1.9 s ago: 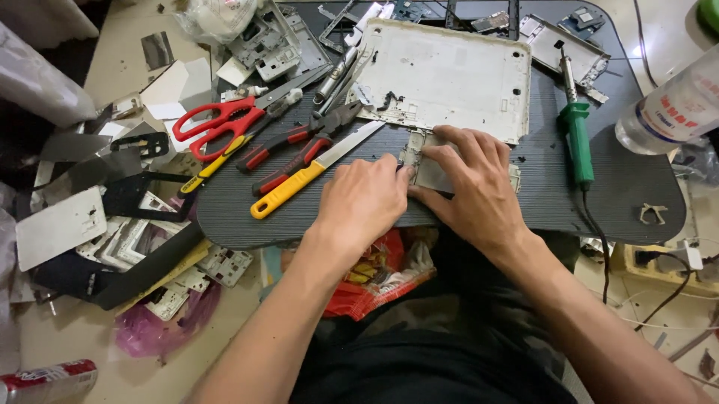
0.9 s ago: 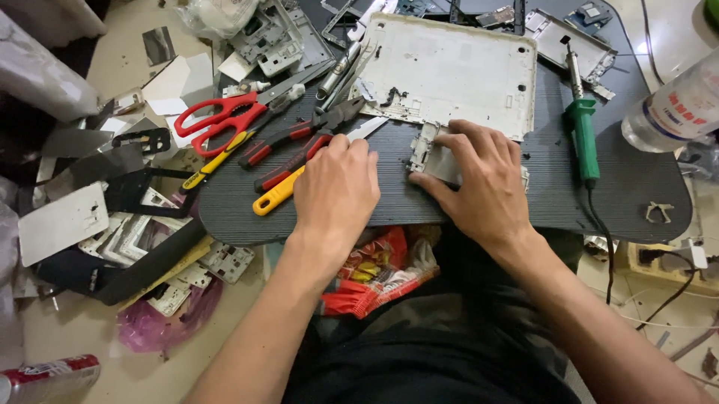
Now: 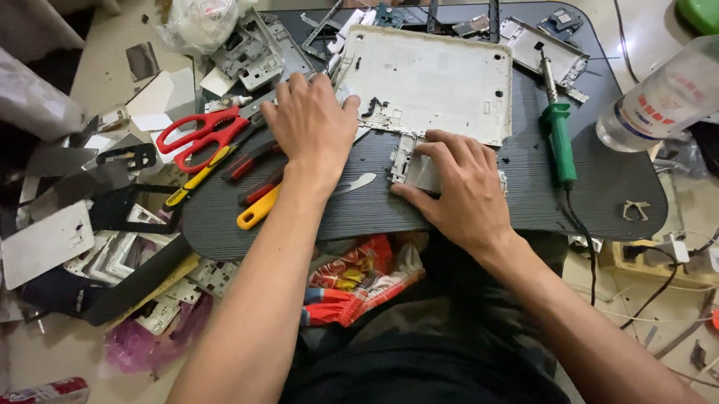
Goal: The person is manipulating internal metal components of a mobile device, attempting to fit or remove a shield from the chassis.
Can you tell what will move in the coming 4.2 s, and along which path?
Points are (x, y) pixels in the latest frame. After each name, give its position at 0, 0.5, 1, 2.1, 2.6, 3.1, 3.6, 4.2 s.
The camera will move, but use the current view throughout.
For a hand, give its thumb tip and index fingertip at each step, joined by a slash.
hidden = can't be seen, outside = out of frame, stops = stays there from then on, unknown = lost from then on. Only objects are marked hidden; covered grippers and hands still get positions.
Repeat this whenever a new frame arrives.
small thin metal plate: (343, 94) (377, 155) (380, 170) stops
left hand: (356, 96)/(324, 89) (380, 154)/(378, 157) (376, 179)/(379, 171) (383, 174)/(383, 180) (383, 175)/(384, 182) (382, 174)/(383, 181) (382, 171)/(383, 177) (388, 173)/(394, 183)
right hand: (394, 189)/(418, 150) (395, 189)/(417, 145) (394, 191)/(417, 146) (391, 191)/(421, 146) (395, 190)/(423, 154) (399, 191)/(426, 157) stops

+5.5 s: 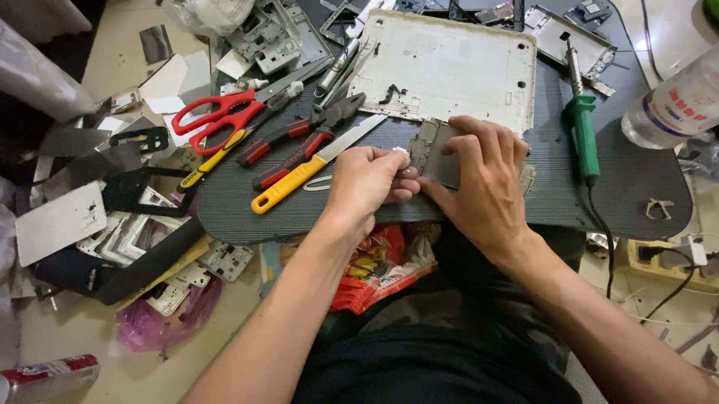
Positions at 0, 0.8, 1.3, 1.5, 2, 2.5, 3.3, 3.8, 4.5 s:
gray metal phone chassis: (463, 160) (464, 161) (458, 169) (454, 177) (456, 164) (453, 171) (452, 181) (453, 178) (459, 170)
small thin metal plate: (401, 156) (404, 162) (396, 137) (393, 138) (397, 147) (405, 152) (402, 165) (402, 164) (399, 160)
left hand: (404, 161)/(406, 167) (411, 162)/(416, 178) (401, 139)/(398, 146) (395, 139)/(396, 148) (394, 152)/(398, 156) (406, 157)/(409, 161) (403, 169)/(401, 175) (402, 167)/(399, 175) (397, 159)/(402, 170)
right hand: (425, 176)/(450, 152) (422, 177)/(453, 150) (405, 198)/(442, 151) (399, 218)/(429, 147) (421, 193)/(430, 136) (416, 197)/(428, 134) (411, 208)/(426, 144) (407, 205)/(427, 141) (398, 209)/(437, 128)

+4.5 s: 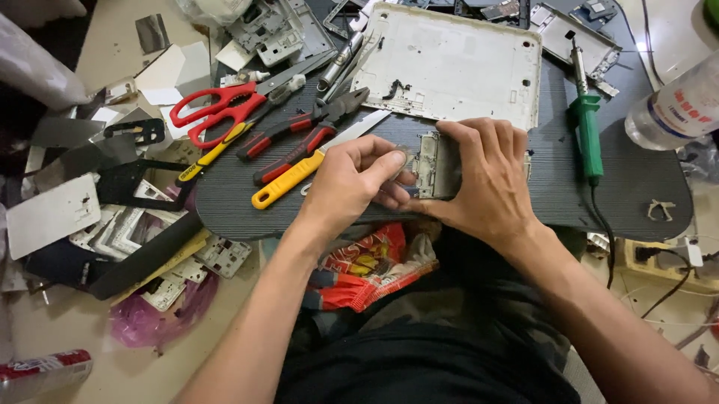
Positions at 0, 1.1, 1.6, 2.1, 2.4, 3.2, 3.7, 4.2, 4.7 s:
small thin metal plate: (404, 156) (406, 163) (407, 160) (407, 156) (404, 163) (404, 163) (405, 169) (398, 168) (392, 167)
left hand: (403, 156)/(407, 167) (403, 169)/(406, 163) (406, 173)/(407, 160) (405, 162)/(410, 157) (403, 171)/(410, 177) (405, 172)/(410, 174) (402, 175)/(408, 184) (400, 177)/(394, 191) (396, 170)/(393, 191)
right hand: (401, 206)/(443, 125) (403, 218)/(431, 131) (403, 210)/(434, 129) (403, 211)/(435, 128) (401, 221)/(429, 138) (400, 221)/(432, 136) (400, 227)/(430, 140) (399, 235)/(431, 136) (400, 212)/(433, 138)

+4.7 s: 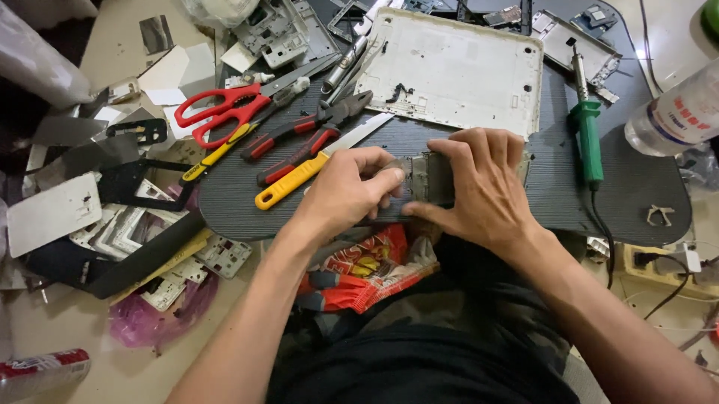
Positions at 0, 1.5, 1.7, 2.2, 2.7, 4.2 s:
gray metal phone chassis: (461, 176) (465, 175) (466, 173) (464, 175) (463, 178) (480, 116)
small thin metal plate: (395, 169) (398, 158) (399, 162) (402, 158) (401, 149) (416, 139)
left hand: (400, 173)/(396, 194) (401, 156)/(400, 183) (399, 161)/(400, 184) (404, 161)/(404, 179) (401, 153)/(405, 169) (418, 143)/(422, 148)
right hand: (403, 215)/(436, 142) (403, 199)/(436, 142) (403, 198)/(436, 140) (403, 206)/(445, 141) (404, 217)/(441, 148) (489, 110)/(490, 102)

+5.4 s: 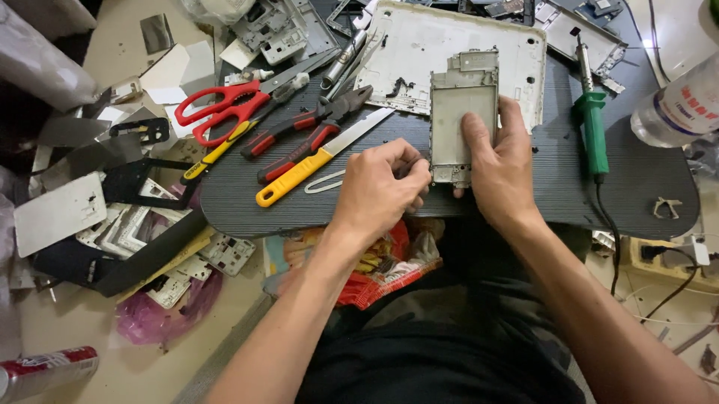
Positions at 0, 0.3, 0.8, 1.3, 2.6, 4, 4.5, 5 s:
small thin metal plate: (421, 157) (423, 162) (427, 170) (410, 149) hidden hidden hidden hidden
left hand: (425, 165)/(427, 177) (427, 166)/(426, 177) (426, 168)/(422, 181) (412, 151)/(417, 163) (423, 160)/(423, 167) stops

